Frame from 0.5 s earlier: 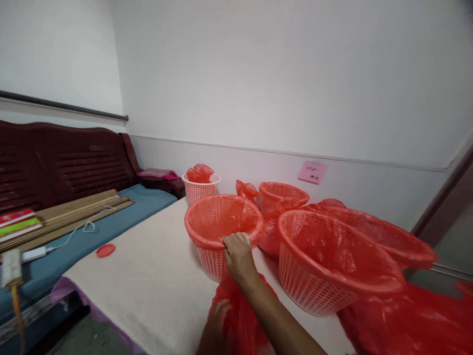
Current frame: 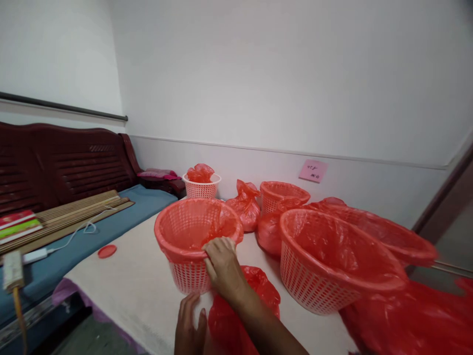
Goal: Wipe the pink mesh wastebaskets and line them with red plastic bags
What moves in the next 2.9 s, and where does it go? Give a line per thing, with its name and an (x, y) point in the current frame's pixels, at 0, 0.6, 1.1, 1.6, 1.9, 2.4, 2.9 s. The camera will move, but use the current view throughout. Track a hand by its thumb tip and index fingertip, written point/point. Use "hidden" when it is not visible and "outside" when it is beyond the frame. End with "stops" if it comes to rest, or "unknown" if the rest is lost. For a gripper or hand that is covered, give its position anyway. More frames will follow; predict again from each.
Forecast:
pink mesh wastebasket: (197, 248) (195, 248) (161, 259) (154, 278) (157, 300) stops
red plastic liner bag: (200, 228) (197, 228) (164, 239) (158, 251) (161, 275) stops
crumpled red plastic bag: (242, 311) (238, 301) (224, 288) (209, 303) stops
left hand: (199, 308)/(199, 296) (175, 258)/(171, 246) (125, 272)/(126, 255) (120, 278)/(120, 288) (100, 305)/(110, 301) (108, 297)/(110, 285) (93, 287)/(93, 272)
right hand: (208, 255)/(201, 253) (235, 328)/(237, 304) (227, 308)/(227, 287) (213, 261)/(213, 259) (221, 280)/(220, 285) (213, 276)/(218, 290) (204, 275)/(212, 289)

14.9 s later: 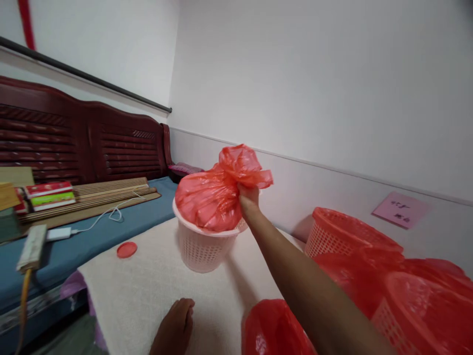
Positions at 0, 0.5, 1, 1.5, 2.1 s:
pink mesh wastebasket: (207, 237) (207, 237) (208, 232) (209, 227) (205, 222)
tied, filled red plastic bag: (216, 193) (210, 209) (206, 204) (210, 198) (207, 195)
right hand: (239, 177)/(239, 176) (216, 211)/(217, 211) (224, 242)/(227, 224) (225, 222)/(226, 222) (220, 217)/(219, 209)

